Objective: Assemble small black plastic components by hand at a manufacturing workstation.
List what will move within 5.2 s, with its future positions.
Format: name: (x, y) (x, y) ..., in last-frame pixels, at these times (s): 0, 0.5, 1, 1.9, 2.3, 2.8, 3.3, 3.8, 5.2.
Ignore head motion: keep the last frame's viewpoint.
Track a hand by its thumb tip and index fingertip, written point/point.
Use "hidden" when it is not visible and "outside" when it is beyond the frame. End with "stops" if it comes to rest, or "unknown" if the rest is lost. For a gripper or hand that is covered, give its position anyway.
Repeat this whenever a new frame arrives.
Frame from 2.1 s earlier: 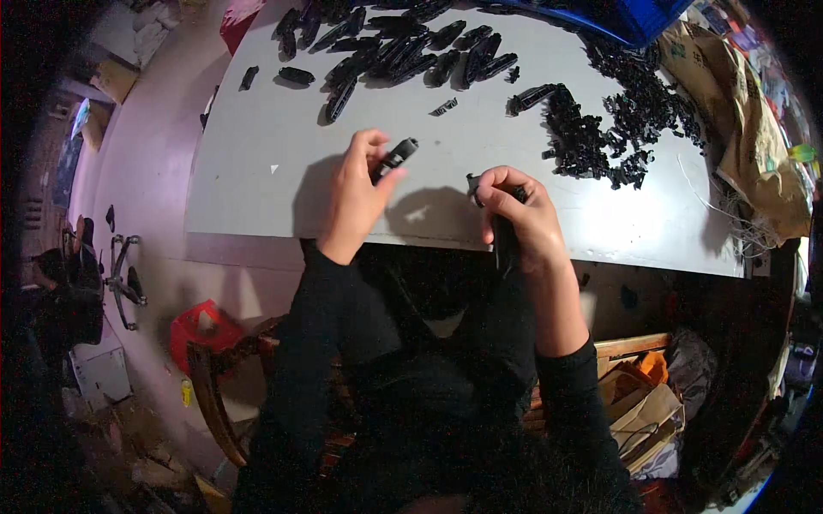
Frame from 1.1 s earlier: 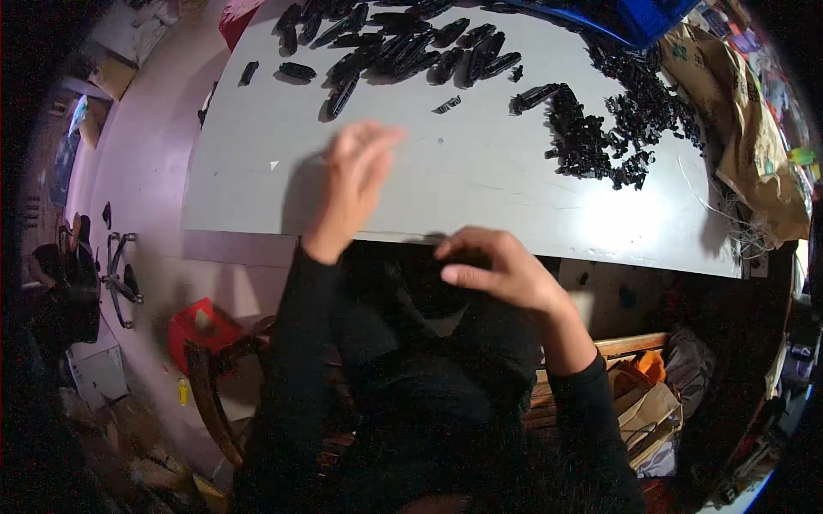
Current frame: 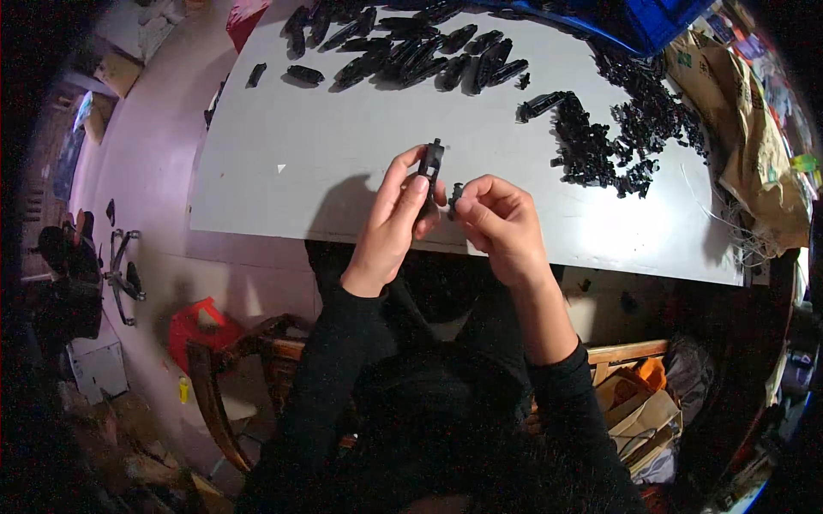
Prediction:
black oblong plastic housing: (428, 173) (455, 175) (494, 189) (547, 200) (567, 205) (568, 222) (622, 236) hidden (587, 258)
black oblong plastic housing: (540, 105) (540, 105) (540, 105) (529, 106) (529, 148) (553, 184) (620, 233) hidden (580, 256)
black oblong plastic housing: hidden hidden hidden (583, 113) (583, 113) (583, 113) (565, 111) (528, 113) (547, 178)
left hand: (422, 176)/(430, 150) (438, 185)/(445, 146) (479, 217)/(481, 165) (514, 105)/(528, 96) (509, 145)/(527, 139) (541, 192)/(551, 153) (543, 105)/(575, 100) (521, 118)/(512, 102) (538, 206)/(536, 145)
right hand: (460, 197)/(463, 203) (463, 206)/(465, 204) (489, 199)/(490, 198) (557, 165)/(561, 161) (533, 171)/(536, 176) (545, 179)/(545, 191) (624, 202)/(625, 194) (586, 190)/(591, 179) (556, 202)/(553, 198)

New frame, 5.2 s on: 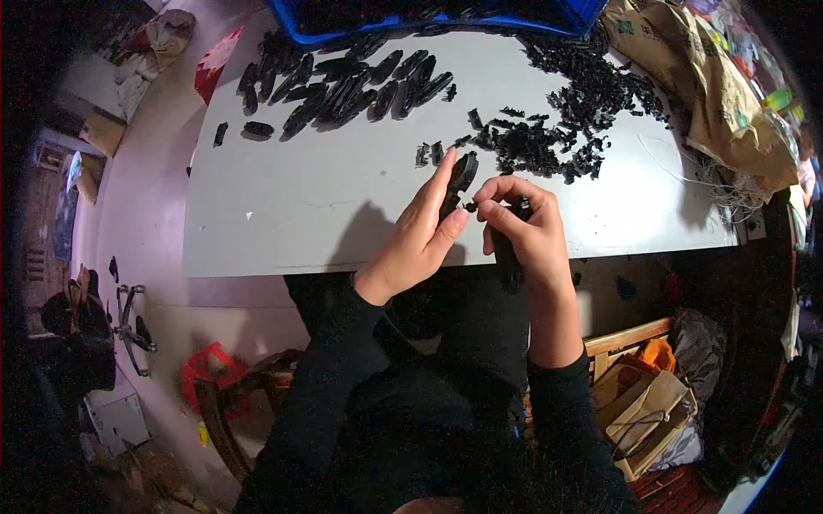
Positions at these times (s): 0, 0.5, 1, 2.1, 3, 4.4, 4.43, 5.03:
black oblong plastic housing: (508, 251) (494, 251) (488, 257) hidden hidden hidden hidden hidden
black oblong plastic housing: (512, 251) (498, 251) (492, 257) hidden hidden hidden hidden hidden
black oblong plastic housing: (458, 182) (459, 195) (448, 203) hidden hidden hidden hidden hidden
black oblong plastic housing: hidden hidden hidden hidden (397, 149) (424, 258) (423, 260) (443, 212)
left hand: (462, 211)/(451, 153) (455, 223)/(449, 167) (447, 230)/(441, 177) (392, 203)/(387, 160) (405, 154)/(409, 119) (420, 281)/(411, 226) (422, 286)/(413, 230) (348, 230)/(323, 200)
right hand: (479, 203)/(477, 200) (465, 206)/(473, 207) (452, 219)/(458, 228) (452, 221)/(445, 203) (446, 177)/(434, 162) (422, 257)/(425, 257) (423, 260)/(426, 262) (419, 216)/(428, 209)

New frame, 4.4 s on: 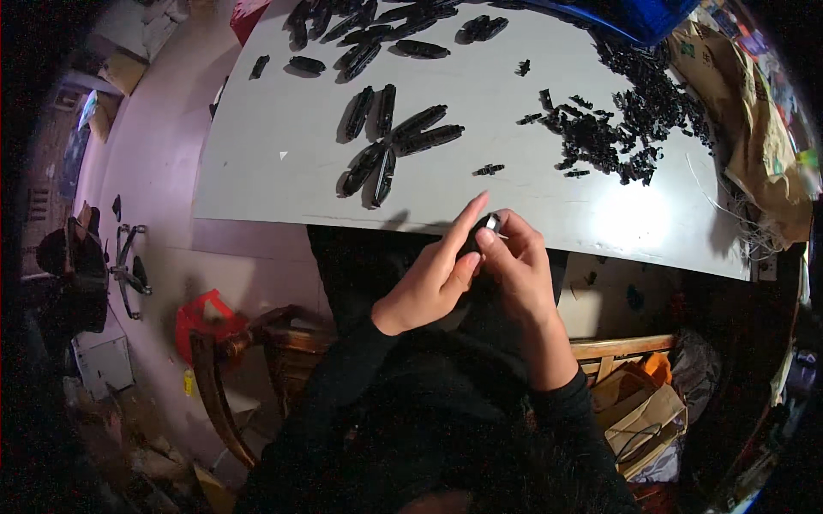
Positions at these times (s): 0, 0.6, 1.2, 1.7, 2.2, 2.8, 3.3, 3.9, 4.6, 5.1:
black oblong plastic housing: (484, 230) (501, 185) (491, 233) hidden hidden hidden hidden hidden hidden hidden
black oblong plastic housing: (382, 177) (391, 166) (444, 202) hidden hidden hidden hidden hidden hidden hidden
black oblong plastic housing: (361, 170) (361, 170) (361, 170) (361, 170) (400, 180) (474, 207) (572, 203) (557, 233) (519, 233) (521, 246)
black oblong plastic housing: (431, 139) (431, 139) (431, 139) (431, 139) (431, 139) (431, 139) (431, 139) (462, 179) (488, 208) (487, 214)
small black plastic clip: (489, 168) (480, 174) (453, 220) hidden hidden hidden hidden hidden hidden hidden
small black plastic clip: (576, 172) (576, 172) (576, 172) (576, 172) (545, 186) (477, 225) hidden hidden hidden hidden
left hand: (478, 258)/(477, 196) (397, 185)/(377, 148) (440, 218)/(437, 175) (417, 232)/(415, 197) (381, 189)/(386, 183) (466, 231)/(465, 185) (469, 183)/(465, 144) (453, 175)/(457, 166) (486, 237)/(479, 174) (484, 249)/(479, 177)
right hand: (484, 230)/(484, 233) (476, 183)/(486, 179) (452, 227)/(455, 226) (470, 257)/(472, 240) (547, 193)/(549, 195) (473, 233)/(478, 237) (563, 182)/(567, 174) (536, 205)/(535, 203) (486, 219)/(490, 211) (489, 234)/(498, 245)

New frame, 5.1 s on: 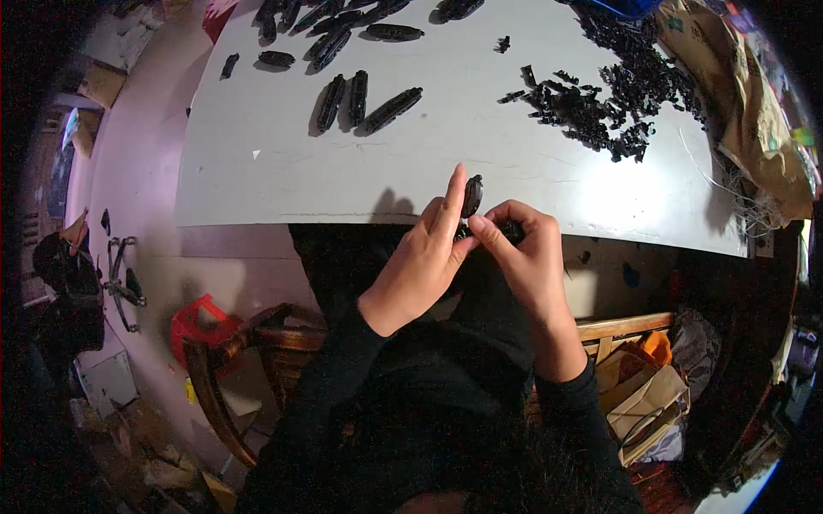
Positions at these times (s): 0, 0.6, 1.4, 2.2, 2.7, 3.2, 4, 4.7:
black oblong plastic housing: (471, 200) (459, 261) hidden hidden hidden hidden hidden hidden
black oblong plastic housing: (392, 109) (392, 109) (430, 153) (477, 180) (537, 69) (524, 101) (483, 168) (525, 107)
black oblong plastic housing: (359, 98) (359, 98) (359, 98) (359, 98) (360, 81) (389, 106) (426, 138) (530, 101)
small black plastic clip: (512, 96) (512, 96) (493, 163) hidden hidden hidden hidden hidden
small black plastic clip: hidden hidden (526, 70) (526, 70) (511, 84) (494, 100) (439, 164) hidden
left hand: (471, 237)/(460, 162) (451, 268)/(464, 215) (426, 158)/(439, 154) (467, 207)/(470, 153) (380, 102)/(358, 89) (392, 107)/(391, 92) (417, 147)/(423, 117) (376, 117)/(352, 78)
right hand: (474, 222)/(485, 232) (457, 272)/(461, 244) (493, 175)/(495, 170) (464, 187)/(471, 189) (546, 72)/(541, 54) (504, 108)/(505, 112) (447, 170)/(450, 172) (518, 65)/(515, 77)

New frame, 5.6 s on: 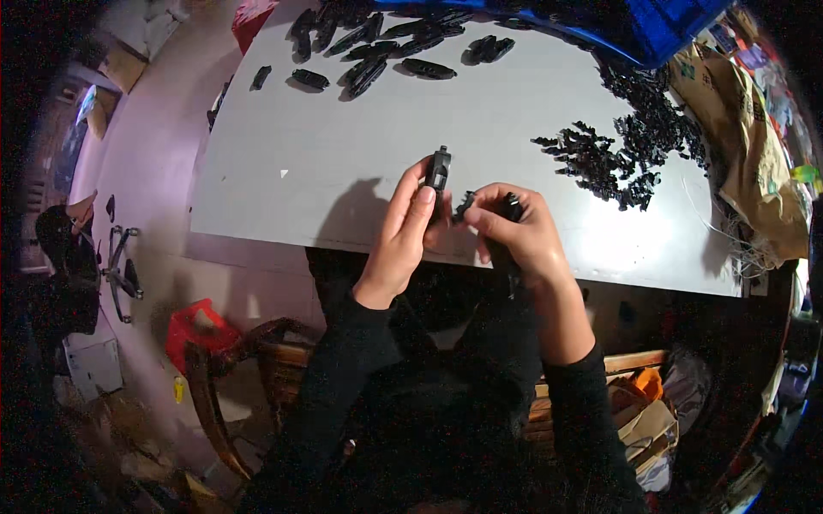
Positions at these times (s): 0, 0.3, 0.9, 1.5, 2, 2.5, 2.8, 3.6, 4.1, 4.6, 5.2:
black oblong plastic housing: (509, 244) (499, 257) hidden hidden hidden hidden hidden hidden hidden hidden hidden
black oblong plastic housing: (513, 239) (504, 253) hidden hidden hidden hidden hidden hidden hidden hidden hidden
black oblong plastic housing: (436, 175) (462, 197) hidden hidden hidden hidden hidden hidden hidden hidden hidden
black oblong plastic housing: (428, 69) (428, 69) (430, 68) (486, 166) (519, 201) (586, 217) (619, 236) (582, 212) (548, 248) (565, 237) (571, 162)
black oblong plastic housing: (498, 50) (498, 50) (498, 50) (498, 50) (498, 50) (498, 50) (502, 49) (501, 191) (509, 194) (536, 228) (572, 163)
black oblong plastic housing: (481, 49) (481, 49) (481, 49) (481, 49) (481, 49) (481, 49) (481, 49) (481, 49) (481, 49) (481, 49) (444, 121)
small black plastic clip: hidden hidden hidden (538, 209) (517, 218) hidden hidden hidden hidden hidden hidden
small black plastic clip: hidden hidden hidden hidden hidden hidden hidden (557, 196) (508, 240) hidden hidden
left hand: (429, 188)/(436, 162) (451, 221)/(450, 172) (418, 94)/(428, 63) (483, 172)/(485, 158) (504, 216)/(507, 177) (526, 125)/(533, 91) (498, 56)/(497, 32) (492, 196)/(500, 182) (502, 218)/(501, 178) (516, 252)/(525, 196) (459, 145)/(457, 127)
right hand: (469, 210)/(470, 209) (463, 206)/(467, 208) (497, 254)/(499, 234) (543, 214)/(543, 214) (518, 222)/(520, 224) (591, 214)/(584, 203) (607, 222)/(606, 217) (566, 202)/(571, 206) (517, 241)/(519, 239) (530, 225)/(542, 213) (560, 162)/(569, 154)

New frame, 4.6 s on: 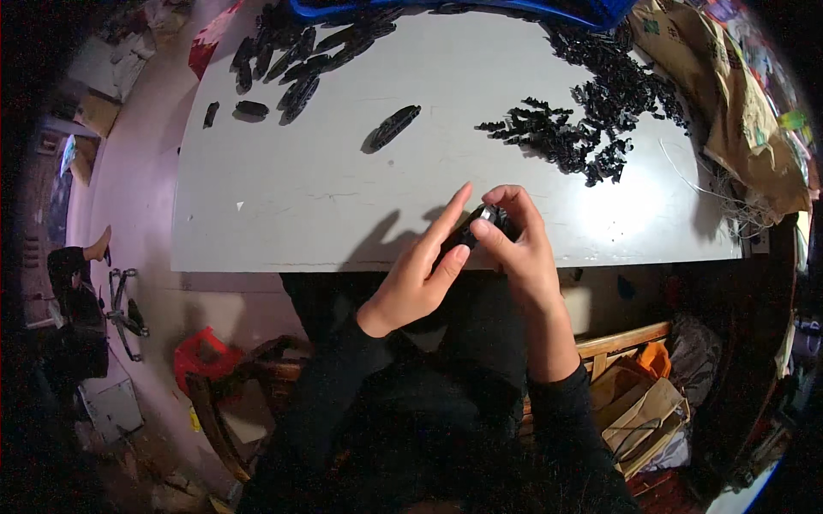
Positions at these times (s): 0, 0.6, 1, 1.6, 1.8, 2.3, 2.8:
black oblong plastic housing: (507, 231) (521, 145) (517, 235) (495, 273) (484, 275) (483, 268) (469, 272)
black oblong plastic housing: (480, 224) (525, 144) (524, 225) (499, 264) (487, 266) (486, 259) (471, 269)
black oblong plastic housing: (392, 127) (385, 123) (396, 178) (428, 209) (422, 206) (434, 229) (423, 251)
small black plastic clip: hidden hidden (506, 185) (457, 237) (450, 241) hidden hidden
left hand: (465, 251)/(467, 190) (400, 148)/(394, 129) (389, 172)/(400, 155) (426, 218)/(433, 188) (420, 219)/(425, 179) (440, 254)/(439, 193) (428, 274)/(429, 218)
right hand: (473, 222)/(490, 205) (512, 145)/(523, 134) (505, 199)/(516, 191) (464, 240)/(467, 237) (451, 246)/(454, 242) (455, 240)/(453, 236) (433, 261)/(445, 255)

